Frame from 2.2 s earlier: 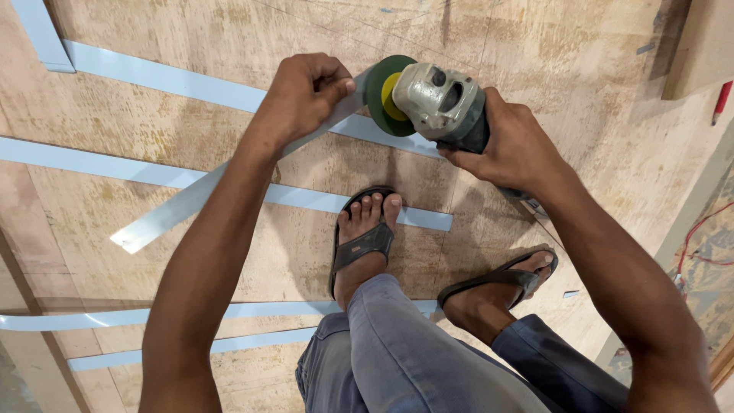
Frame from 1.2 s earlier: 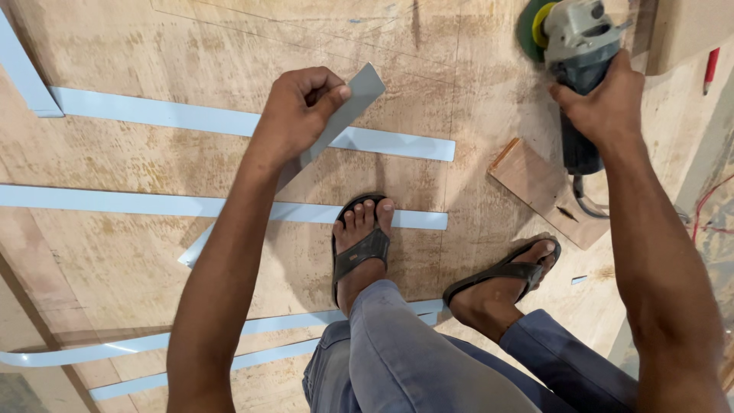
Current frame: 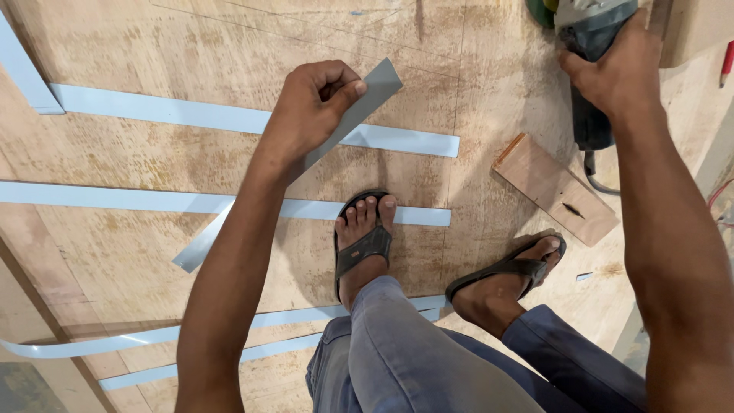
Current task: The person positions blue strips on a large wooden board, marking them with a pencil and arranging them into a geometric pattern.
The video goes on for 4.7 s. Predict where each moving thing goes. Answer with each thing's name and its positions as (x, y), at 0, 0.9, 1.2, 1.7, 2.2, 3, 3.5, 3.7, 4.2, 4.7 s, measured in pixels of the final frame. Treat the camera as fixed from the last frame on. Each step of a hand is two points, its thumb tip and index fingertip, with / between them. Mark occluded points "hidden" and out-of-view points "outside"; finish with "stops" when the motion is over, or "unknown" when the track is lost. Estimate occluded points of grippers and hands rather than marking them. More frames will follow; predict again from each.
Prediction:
angle grinder with green disc: (593, 44) (605, 29) stops
short tapered light blue strip: (298, 168) (190, 72) (186, 17) (319, 50) (312, 45) stops
left hand: (363, 86)/(361, 100) outside outside (164, 21)/outside (243, 45)/(171, 10) (234, 46)/(191, 8) stops
right hand: (569, 61)/(623, 24) (573, 35)/outside (341, 134)/(328, 85) (349, 91)/(346, 37) (316, 71)/(311, 23) (323, 63)/(329, 29) (413, 91)/(448, 50) (424, 95)/(448, 62) (429, 92)/(448, 66) (431, 85)/(451, 61)

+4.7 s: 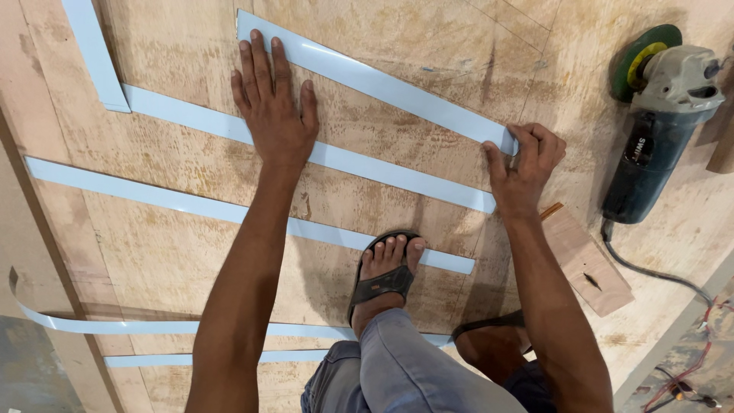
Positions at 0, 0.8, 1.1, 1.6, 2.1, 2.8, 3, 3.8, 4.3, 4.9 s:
short tapered light blue strip: (378, 87) (385, 85) (391, 82) (390, 82) (386, 84) (381, 83) (381, 83) (379, 89) (391, 128) (381, 129)
left hand: (305, 80)/(274, 40) (306, 80)/(278, 39) (310, 77)/(280, 36) (309, 76)/(279, 35) (307, 80)/(277, 40) (306, 80)/(272, 38) (306, 79)/(271, 39) (308, 94)/(272, 49) (311, 134)/(294, 87) (313, 130)/(301, 92)
right hand: (483, 145)/(508, 129) (500, 148)/(534, 133) (505, 150)/(536, 139) (512, 147)/(529, 142) (512, 147)/(524, 147) (507, 147)/(521, 147) (506, 147)/(520, 146) (480, 152)/(537, 113) (485, 196)/(500, 152) (486, 197)/(504, 156)

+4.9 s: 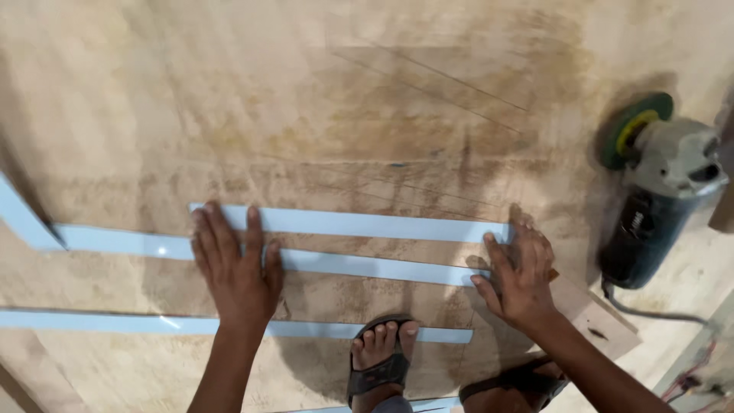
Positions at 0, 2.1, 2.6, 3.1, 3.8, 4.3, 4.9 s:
short tapered light blue strip: (353, 225) (349, 167) (361, 159) stops
red pencil: hidden hidden (200, 164) (179, 141) (184, 135) (180, 136) (179, 140)
left hand: (277, 242)/(256, 207) (257, 224)/(231, 195) (246, 217)/(226, 193) (253, 219)/(229, 197) stops

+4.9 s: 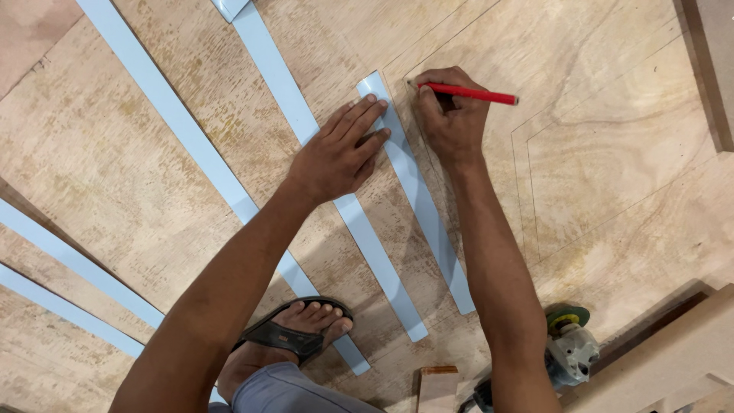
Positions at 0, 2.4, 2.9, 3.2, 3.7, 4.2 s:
short tapered light blue strip: (419, 194) (419, 194) (419, 194) (419, 194) (413, 189) (413, 179)
red pencil: (464, 92) (530, 309) (529, 310) (530, 310) (454, 342) (432, 330)
left hand: (379, 160)/(385, 132) (359, 151)/(345, 149) unknown
right hand: (423, 88)/(418, 85) (498, 303)/(493, 297) (497, 302)/(492, 298) (497, 302)/(492, 298) (458, 322)/(462, 308) (433, 310)/(445, 296)

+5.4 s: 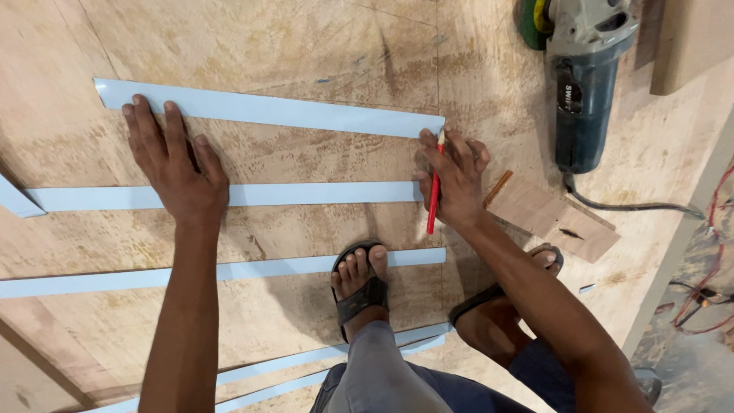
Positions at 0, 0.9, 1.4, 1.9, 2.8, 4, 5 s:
red pencil: (436, 184) (456, 148) stops
right hand: (419, 168)/(425, 142) (424, 138)/(448, 120) (426, 132)/(448, 116) stops

